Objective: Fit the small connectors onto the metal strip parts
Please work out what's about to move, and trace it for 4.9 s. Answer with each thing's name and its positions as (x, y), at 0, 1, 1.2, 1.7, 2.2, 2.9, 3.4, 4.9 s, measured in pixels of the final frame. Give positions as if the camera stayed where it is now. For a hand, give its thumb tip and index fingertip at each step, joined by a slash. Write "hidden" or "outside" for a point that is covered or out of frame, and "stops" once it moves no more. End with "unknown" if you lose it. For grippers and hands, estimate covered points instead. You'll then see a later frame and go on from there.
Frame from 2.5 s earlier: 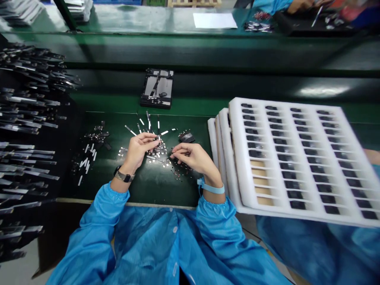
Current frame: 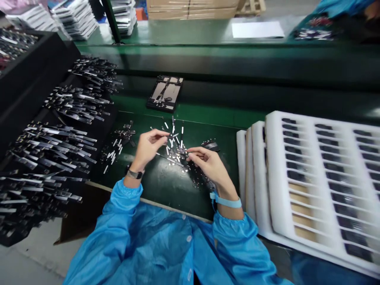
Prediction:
black flex strip with silver bands: (163, 157) (163, 157) (159, 155) (160, 154) (158, 157) (161, 163) (182, 135) (199, 136)
small black plastic module: (210, 146) (210, 146) (213, 149) (217, 144) stops
left hand: (169, 139)/(168, 137) (139, 148)/(140, 143) (143, 153)/(144, 148) (145, 152)/(145, 148) (144, 153)/(144, 147) (142, 156)/(141, 154) (151, 143)/(145, 137) (189, 145)/(182, 145)
right hand: (187, 154)/(186, 152) (201, 147)/(211, 148) (207, 150)/(212, 148) (210, 149)/(216, 145) (205, 149)/(204, 149) (199, 149)/(198, 150) (197, 149)/(194, 151) (190, 151)/(189, 155)

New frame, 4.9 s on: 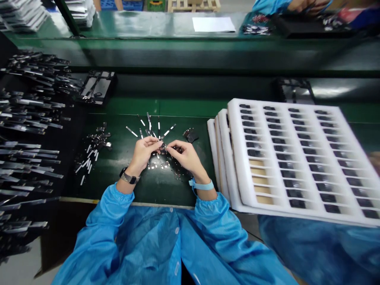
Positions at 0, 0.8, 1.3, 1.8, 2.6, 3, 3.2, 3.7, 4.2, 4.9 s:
black flex strip with silver bands: (167, 133) (163, 161) (152, 173) (154, 173) (155, 173) (158, 172) (157, 158) (136, 128) (148, 130) (160, 139)
left hand: (164, 142)/(159, 142) (139, 159)/(141, 159) (160, 160)/(159, 158) (160, 159)/(160, 158) (162, 160)/(159, 159) (165, 159)/(161, 157) (152, 145)/(150, 143) (131, 132)/(126, 125) (149, 138)/(145, 133) (164, 147)/(158, 145)
right hand: (166, 148)/(166, 151) (170, 152)/(171, 154) (162, 164)/(162, 166) (161, 162)/(161, 165) (160, 162)/(161, 163) (162, 159)/(162, 160) (176, 146)/(176, 146) (174, 157)/(175, 159) (174, 149)/(176, 151) (169, 151)/(168, 153)

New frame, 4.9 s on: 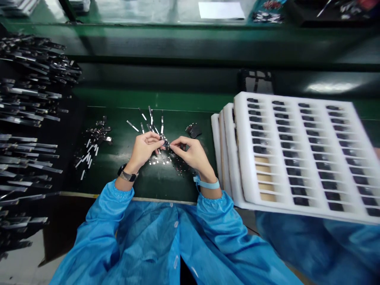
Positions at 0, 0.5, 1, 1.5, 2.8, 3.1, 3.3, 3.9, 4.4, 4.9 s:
black flex strip with silver bands: (163, 134) (164, 133) (165, 134) (167, 135) (236, 49) (250, 64) (257, 71) (224, 89) stops
black flex strip with silver bands: hidden hidden hidden hidden hidden hidden hidden (148, 132) (148, 147) (126, 143)
small black plastic module: (194, 131) (194, 131) (194, 131) (194, 131) (194, 131) (194, 131) (195, 131) (197, 133) (201, 133) (201, 133)
left hand: (166, 142)/(160, 140) (169, 144)/(162, 141) (170, 146)/(162, 143) (168, 149)/(161, 145) (213, 66)/(216, 68) unknown
right hand: (171, 146)/(170, 148) (171, 147)/(170, 150) (170, 148)/(170, 152) (167, 151)/(168, 153) (176, 135)/(171, 137) (179, 136)/(177, 139) (195, 128)/(188, 129) (192, 138)/(198, 127) (172, 147)/(170, 145) (163, 151)/(165, 152)

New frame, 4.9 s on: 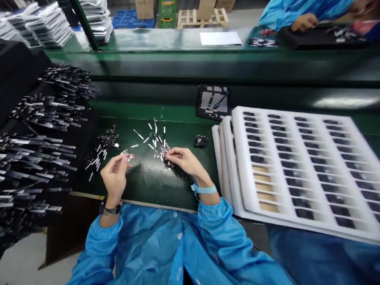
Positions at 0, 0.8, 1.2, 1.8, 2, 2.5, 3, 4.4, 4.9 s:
black flex strip with silver bands: (133, 147) (152, 182) (152, 181) (154, 181) (154, 180) (146, 148) (149, 152) (151, 146) (154, 144)
left hand: (128, 157)/(130, 155) (154, 167)/(155, 164) (156, 166)/(156, 165) (157, 166)/(156, 165) (157, 165)/(157, 164) (136, 149)/(133, 142) (138, 152)/(135, 146) (146, 150)/(142, 143) (152, 148)/(148, 142)
right hand: (165, 157)/(167, 158) (160, 166)/(160, 167) (158, 169)/(157, 172) (156, 169)/(158, 170) (157, 168)/(158, 169) (175, 152)/(177, 156) (173, 153)/(174, 154) (177, 150)/(178, 149) (175, 151)/(176, 152)

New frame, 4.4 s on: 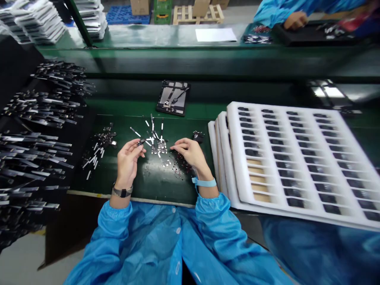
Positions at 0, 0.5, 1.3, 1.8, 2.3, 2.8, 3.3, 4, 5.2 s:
black flex strip with silver bands: (148, 142) (152, 141) (166, 138) (167, 140) (165, 138) (167, 140) (150, 155) (110, 169) (110, 169)
black flex strip with silver bands: hidden hidden hidden hidden hidden hidden hidden (156, 146) (133, 160)
left hand: (143, 146)/(139, 141) (149, 145)/(145, 139) (163, 146)/(158, 145) (163, 147)/(158, 146) (163, 148)/(158, 146) (163, 148)/(158, 147) (138, 152)/(138, 150) (155, 155)/(155, 150) (116, 168)/(116, 170)
right hand: (174, 146)/(175, 145) (172, 147)/(173, 148) (162, 154)/(163, 158) (163, 154)/(164, 158) (162, 154)/(163, 157) (162, 154)/(163, 156) (181, 140)/(181, 141) (194, 145)/(196, 137) (193, 143)/(191, 143)

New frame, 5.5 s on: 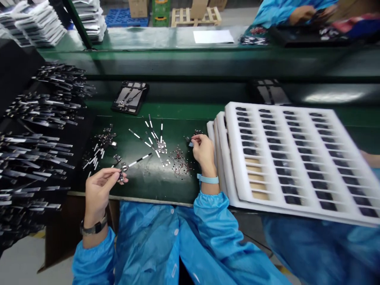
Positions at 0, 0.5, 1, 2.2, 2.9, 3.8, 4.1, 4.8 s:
black flex strip with silver bands: (135, 162) (158, 152) (156, 162) (157, 174) (157, 177) (143, 145) (142, 150) (141, 149)
left hand: (120, 172)/(120, 171) (147, 155)/(147, 155) (150, 160)/(149, 156) (161, 159)/(161, 158) (163, 162)/(159, 162) (129, 146)/(124, 142) (131, 151)/(128, 148) (131, 151)/(127, 148)
right hand: (194, 141)/(191, 140) (189, 145)/(191, 145) (179, 140)/(178, 144) (160, 162)/(161, 165) (159, 166)/(161, 167) (175, 154)/(175, 154) (176, 152)/(176, 155) (172, 159)/(171, 161)

